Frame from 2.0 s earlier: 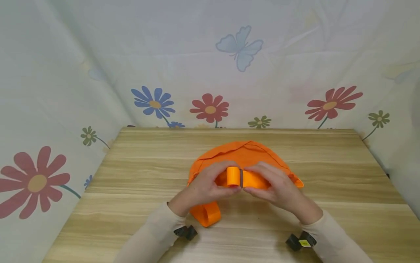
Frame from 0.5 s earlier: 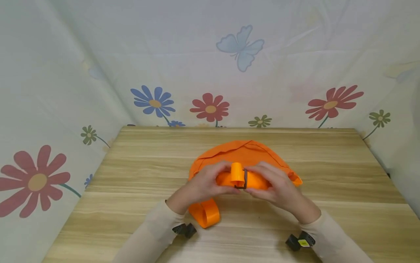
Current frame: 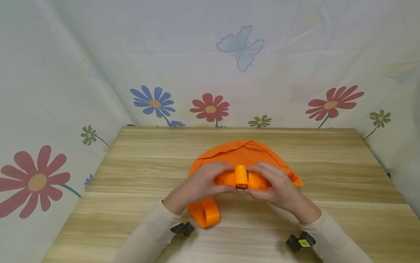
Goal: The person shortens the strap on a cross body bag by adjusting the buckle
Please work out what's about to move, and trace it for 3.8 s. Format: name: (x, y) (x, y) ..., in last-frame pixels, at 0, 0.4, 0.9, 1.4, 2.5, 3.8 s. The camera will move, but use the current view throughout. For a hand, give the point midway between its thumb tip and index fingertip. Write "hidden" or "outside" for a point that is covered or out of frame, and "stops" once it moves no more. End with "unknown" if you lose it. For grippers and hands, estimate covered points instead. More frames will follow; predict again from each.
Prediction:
left hand: (232, 181) (226, 179) (210, 177) (199, 174) (240, 175) (241, 174)
right hand: (241, 180) (244, 179) (246, 178) (247, 177) (258, 177) (248, 178)

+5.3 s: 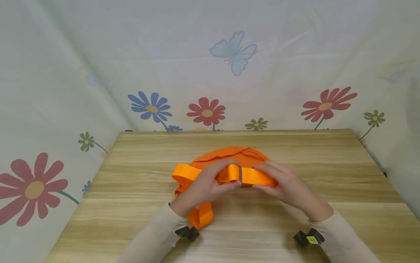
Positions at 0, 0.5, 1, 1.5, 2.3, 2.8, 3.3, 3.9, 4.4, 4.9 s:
orange cross body bag: (236, 158) (235, 157) (233, 158) (233, 157) (232, 159) (232, 159) (230, 160) stops
left hand: (237, 176) (236, 174) (239, 175) (237, 174) (233, 175) (236, 178) (236, 179) (225, 177) (201, 176) (230, 181)

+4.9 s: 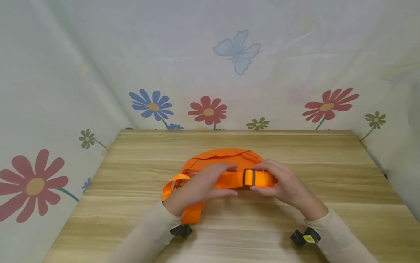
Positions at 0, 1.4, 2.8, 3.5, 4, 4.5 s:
left hand: (232, 180) (242, 173) (244, 174) (243, 181) (242, 182) (228, 178)

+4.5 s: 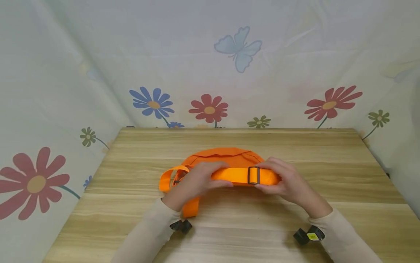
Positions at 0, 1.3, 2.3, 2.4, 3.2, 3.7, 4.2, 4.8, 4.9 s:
left hand: (229, 177) (235, 178) (210, 178) (208, 178) (197, 179) (194, 180) (188, 180) (192, 181) (196, 180)
right hand: (251, 177) (250, 177) (267, 175) (268, 175) (282, 173) (292, 171) (299, 170) (292, 168) (288, 170)

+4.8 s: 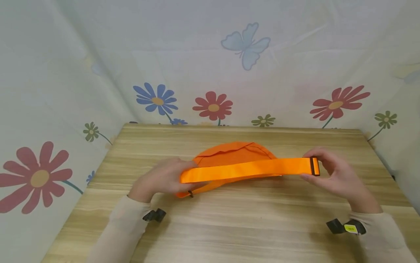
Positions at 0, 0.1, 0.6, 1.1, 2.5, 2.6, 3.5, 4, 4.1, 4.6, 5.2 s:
orange cross body bag: (235, 159) (235, 159) (233, 157) (231, 159) (241, 158) (241, 158) (244, 162) (244, 168) (244, 169) (243, 160) (240, 159)
left hand: (196, 179) (199, 178) (235, 175) (256, 176) (182, 164) (179, 164) (177, 165) (169, 159) (168, 160) (171, 165) (172, 164)
right hand: (297, 169) (293, 169) (275, 171) (275, 175) (312, 169) (314, 169) (316, 163) (313, 163) (313, 163) (317, 163) (318, 162)

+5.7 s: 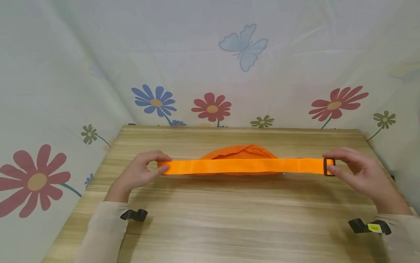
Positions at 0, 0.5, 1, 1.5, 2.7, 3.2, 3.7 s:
left hand: (168, 164) (170, 167) (171, 169) (170, 172) (172, 179) (173, 180) (175, 184)
right hand: (320, 164) (316, 170) (312, 175) (308, 178) (300, 184) stops

